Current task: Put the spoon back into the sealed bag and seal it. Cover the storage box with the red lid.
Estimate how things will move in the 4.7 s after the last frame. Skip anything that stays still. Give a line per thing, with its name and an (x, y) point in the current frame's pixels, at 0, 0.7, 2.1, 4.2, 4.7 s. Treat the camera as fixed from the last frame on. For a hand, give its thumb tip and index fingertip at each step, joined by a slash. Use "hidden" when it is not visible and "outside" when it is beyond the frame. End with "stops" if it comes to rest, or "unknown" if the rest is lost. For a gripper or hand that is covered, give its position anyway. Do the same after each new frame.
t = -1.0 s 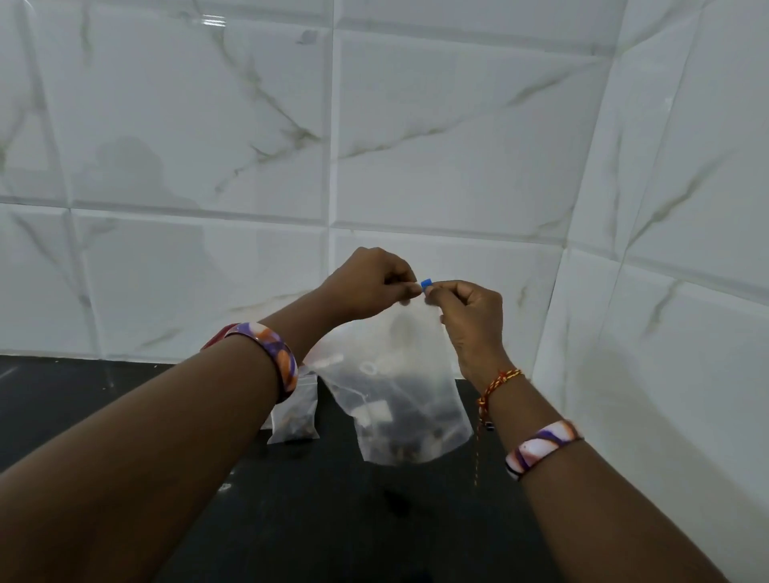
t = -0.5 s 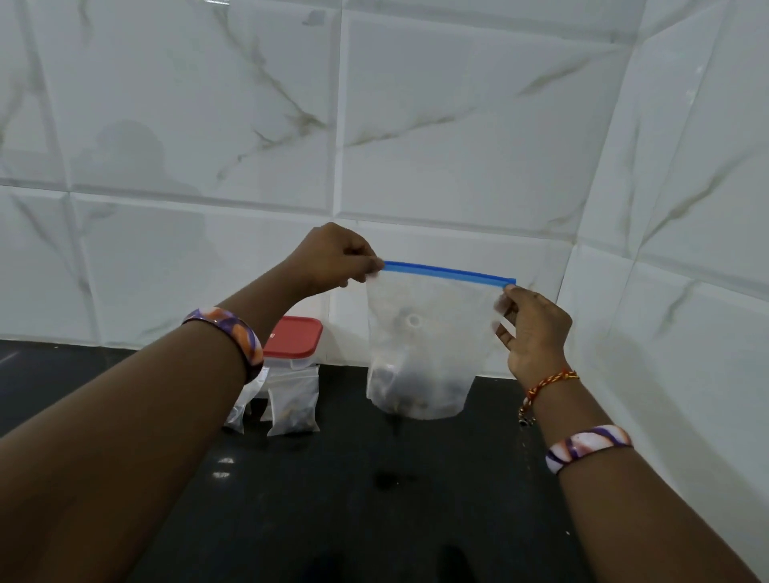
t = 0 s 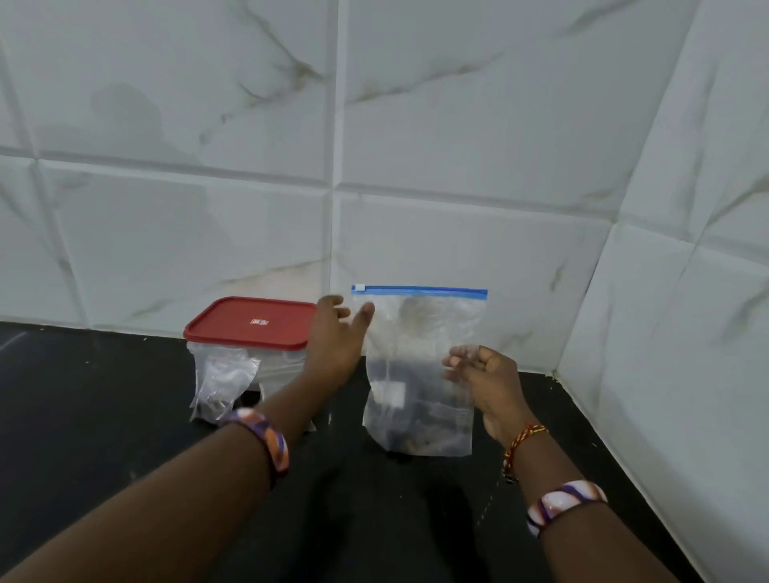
large clear zip bag with blue seal: (421, 370) (424, 346) (412, 339) stops
red box lid: (255, 322) (255, 322) (234, 319) (413, 464) (426, 457)
small clear plastic pouch: (278, 381) (278, 381) (278, 381) (278, 381) (279, 401)
left hand: (371, 304)/(345, 298) (421, 415)/(405, 361) (185, 349)/(203, 346) (341, 389)/(346, 398) (197, 335)/(180, 352)
right hand: (449, 359)/(448, 353) (454, 357)/(481, 345) (199, 329)/(219, 316) (487, 453)/(480, 440) (305, 376)/(305, 335)

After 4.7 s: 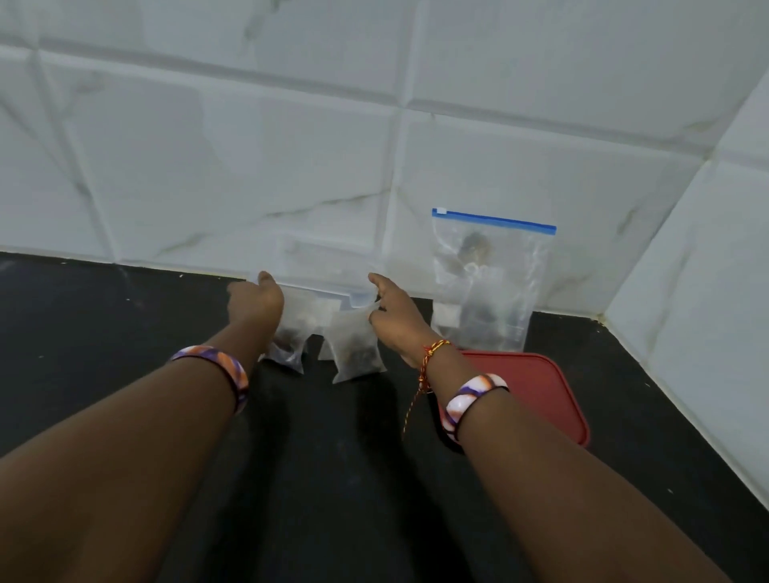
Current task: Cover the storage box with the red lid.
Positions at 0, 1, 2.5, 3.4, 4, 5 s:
red box lid: (517, 399) (517, 399) (517, 399) (531, 420) (443, 303) (318, 259)
small clear plastic pouch: (296, 329) (312, 291) hidden (299, 313) hidden hidden
small clear plastic pouch: (354, 343) (371, 301) hidden (345, 317) hidden hidden
left hand: (261, 274)/(238, 291) (295, 261)/(290, 278) (323, 246)/(325, 254) (489, 358)/(474, 389) (380, 299)/(368, 299) (255, 252)/(254, 262)
right hand: (380, 319)/(373, 276) (388, 287)/(394, 272) (343, 263)/(345, 267) (591, 380)/(591, 399) (528, 300)/(508, 290) (373, 257)/(379, 242)

